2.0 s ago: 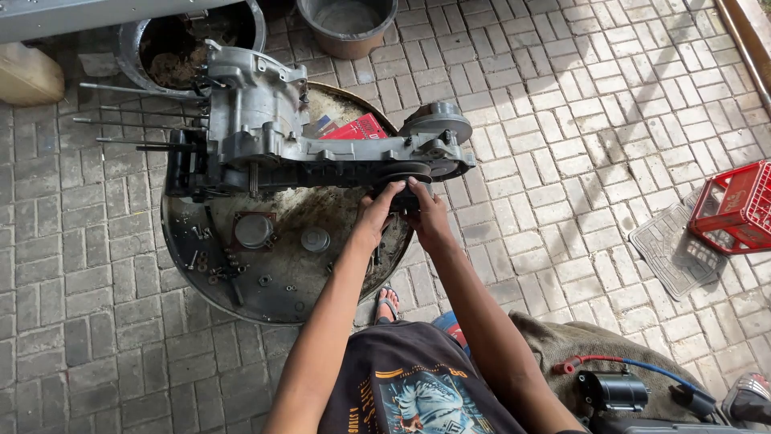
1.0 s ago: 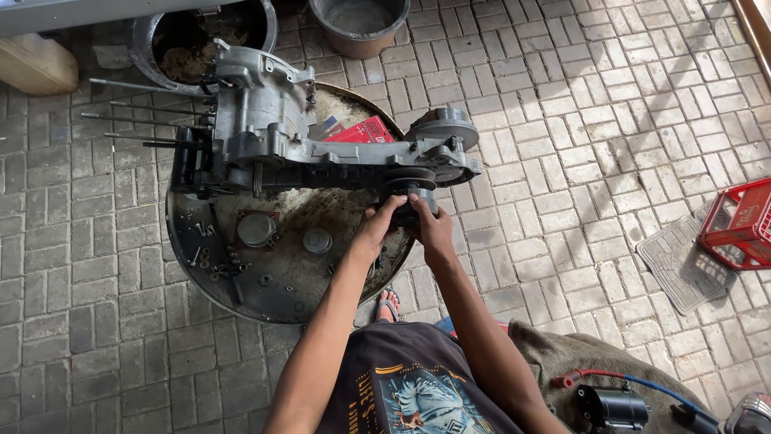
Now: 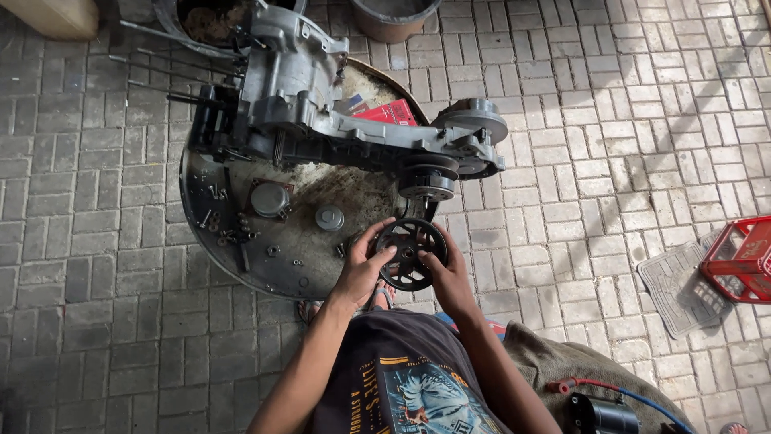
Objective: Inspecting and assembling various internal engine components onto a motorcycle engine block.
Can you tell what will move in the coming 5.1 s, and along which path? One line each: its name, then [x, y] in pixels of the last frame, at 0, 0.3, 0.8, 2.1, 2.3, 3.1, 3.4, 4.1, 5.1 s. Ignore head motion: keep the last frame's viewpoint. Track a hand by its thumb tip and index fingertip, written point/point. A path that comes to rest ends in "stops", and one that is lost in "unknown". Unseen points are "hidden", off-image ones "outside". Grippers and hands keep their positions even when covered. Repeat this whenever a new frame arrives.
black slotted clutch bell: [410, 253] [403, 259] [416, 240] [377, 243] [379, 242] [363, 239] [358, 234] [369, 225] [372, 226]
left hand: [395, 248]/[392, 215] [383, 238]/[388, 226] [364, 244]/[391, 222] [353, 227]/[358, 210] [349, 224]/[350, 200] [320, 207]/[373, 193] [299, 231]/[353, 191] [351, 259]/[371, 201] [364, 230]/[374, 192]
right hand: [421, 252]/[434, 222] [408, 254]/[406, 249] [436, 249]/[428, 236] [397, 261]/[406, 292] [397, 262]/[405, 295] [396, 271]/[400, 256] [401, 262]/[411, 226] [362, 326]/[360, 264] [385, 312]/[358, 252]

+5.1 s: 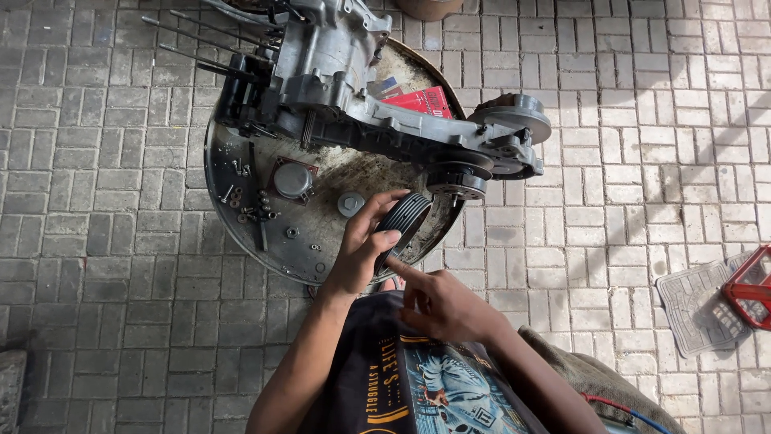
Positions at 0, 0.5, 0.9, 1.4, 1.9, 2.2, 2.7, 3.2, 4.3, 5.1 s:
black slotted clutch bell: [402, 228] [399, 227] [393, 237] [407, 235] [393, 242] [394, 249] [382, 263] [367, 271] [294, 320] [405, 273]
left hand: [394, 232]/[407, 191] [391, 206]/[399, 191] [357, 206]/[393, 205] [361, 199]/[380, 196] [355, 208]/[383, 184] [362, 214]/[396, 193] [355, 225]/[385, 209] [345, 231]/[352, 241] [267, 275]/[284, 305] [359, 218]/[372, 199]
right hand: [405, 316]/[383, 252] [402, 318]/[383, 261] [421, 266]/[439, 266] [416, 231]/[413, 219] [379, 278]/[405, 194] [383, 259]/[403, 202] [409, 219]/[403, 211] [362, 255]/[379, 251] [314, 315]/[323, 310] [418, 270]/[420, 273]

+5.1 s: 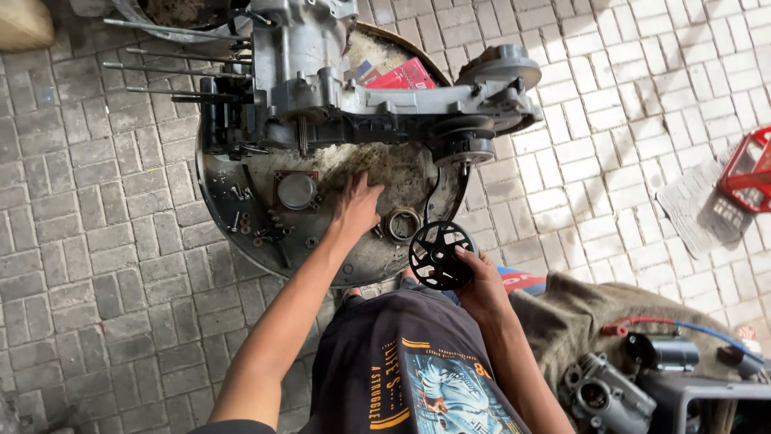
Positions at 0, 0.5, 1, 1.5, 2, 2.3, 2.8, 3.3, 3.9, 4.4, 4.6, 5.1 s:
black slotted clutch bell: [442, 254] [426, 233] [398, 203] [367, 203] [368, 192] [368, 191] [368, 190] stops
left hand: [374, 213]/[381, 191] [344, 242]/[342, 236] [329, 249]/[322, 228] [366, 226]/[324, 182] [368, 228]/[336, 169] [372, 228]/[342, 169] [374, 227]/[344, 168] [358, 227]/[352, 207] [346, 255]/[336, 242] [387, 235]/[378, 220] [409, 202]/[396, 187] [452, 127]/[427, 126]
right hand: [451, 248]/[454, 251] [434, 219]/[438, 224] [394, 196]/[399, 194] [375, 205]/[374, 195] [372, 186]/[378, 175] [364, 196]/[378, 168] [366, 192]/[382, 166] [383, 234]/[388, 223] [384, 262]/[392, 249] [433, 219]/[439, 220] [478, 178]/[488, 173] [491, 122]/[485, 130]

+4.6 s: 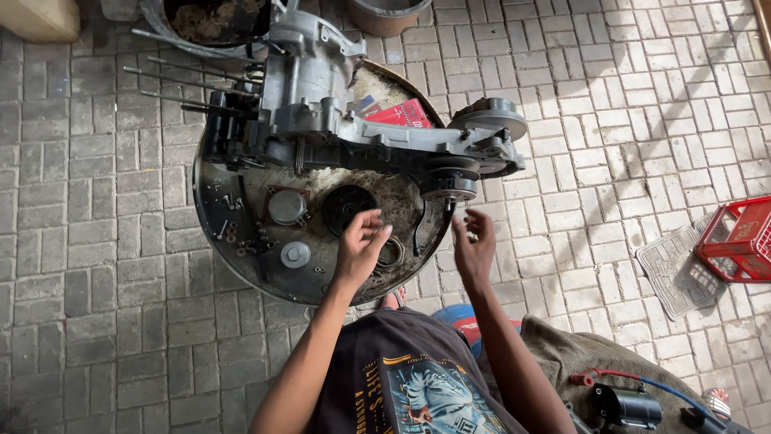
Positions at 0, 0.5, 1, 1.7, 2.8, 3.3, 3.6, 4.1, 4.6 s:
silver clutch and pulley assembly: [449, 178] [448, 180] [452, 179] [450, 183] [455, 181] [452, 187] [454, 198] [450, 246] [417, 254]
left hand: [390, 229]/[380, 213] [438, 164]/[417, 161] [447, 157]/[422, 149] [446, 158]/[430, 153] [453, 156]/[439, 156] [442, 164]/[435, 167] [448, 178]/[436, 177] [469, 269]/[441, 229] [390, 262]/[380, 231]
right hand: [457, 214]/[468, 210] [474, 164]/[469, 171] [469, 166]/[463, 172] [471, 168]/[472, 168] [474, 169]/[465, 169] [469, 174]/[476, 173] [471, 185]/[476, 178] [468, 236]/[464, 231] [422, 289]/[440, 251]

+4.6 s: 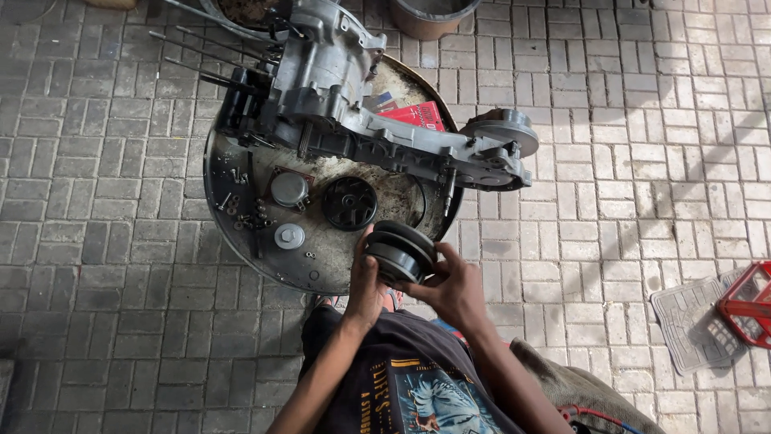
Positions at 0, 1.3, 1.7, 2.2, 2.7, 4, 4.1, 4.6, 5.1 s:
silver clutch and pulley assembly: [400, 253] [271, 268] [271, 274] [276, 284] [324, 289] [335, 241] [334, 243] [266, 276] [258, 259]
left hand: [369, 255]/[367, 224] [225, 245]/[272, 222] [218, 250]/[261, 224] [224, 261]/[275, 233] [274, 259]/[315, 235] [292, 211]/[328, 235] [293, 222]/[330, 217] [230, 265]/[272, 234] [210, 268]/[238, 223]
right hand: [398, 288]/[423, 254] [223, 374]/[220, 259] [264, 320]/[279, 240] [269, 431]/[259, 335] [316, 335]/[310, 247] [365, 257]/[337, 230] [359, 247]/[341, 234] [354, 243]/[368, 246] [315, 230]/[334, 175]

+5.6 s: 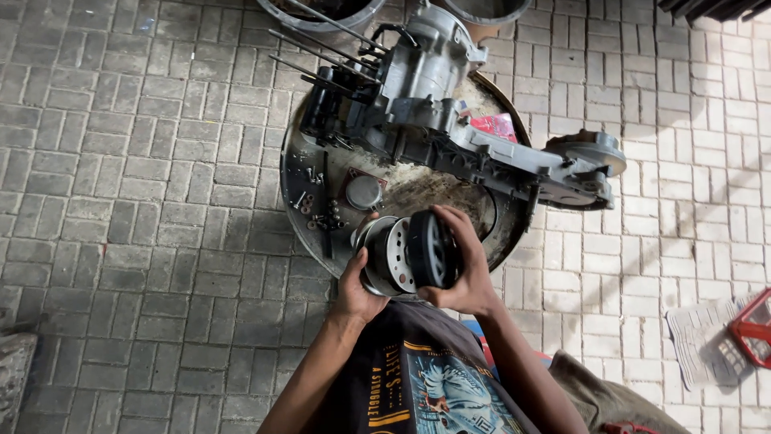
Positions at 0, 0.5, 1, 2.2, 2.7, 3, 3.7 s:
black slotted clutch bell: [434, 250] [416, 259] [411, 287] [397, 281] [376, 283] [378, 293] [419, 250]
silver clutch and pulley assembly: [387, 256] [388, 260] [391, 284] [404, 282] [380, 282] [363, 279] [418, 251]
left hand: [364, 249]/[373, 213] [385, 262]/[393, 213] [360, 274]/[395, 235] [346, 271]/[388, 237] [325, 272]/[371, 250] [337, 279]/[360, 248] [415, 240]/[401, 228]
right hand: [415, 297]/[435, 207] [404, 308]/[417, 217] [421, 307]/[438, 234] [365, 323]/[376, 253] [379, 296]/[396, 248] [374, 297]/[378, 259] [408, 246]/[426, 237]

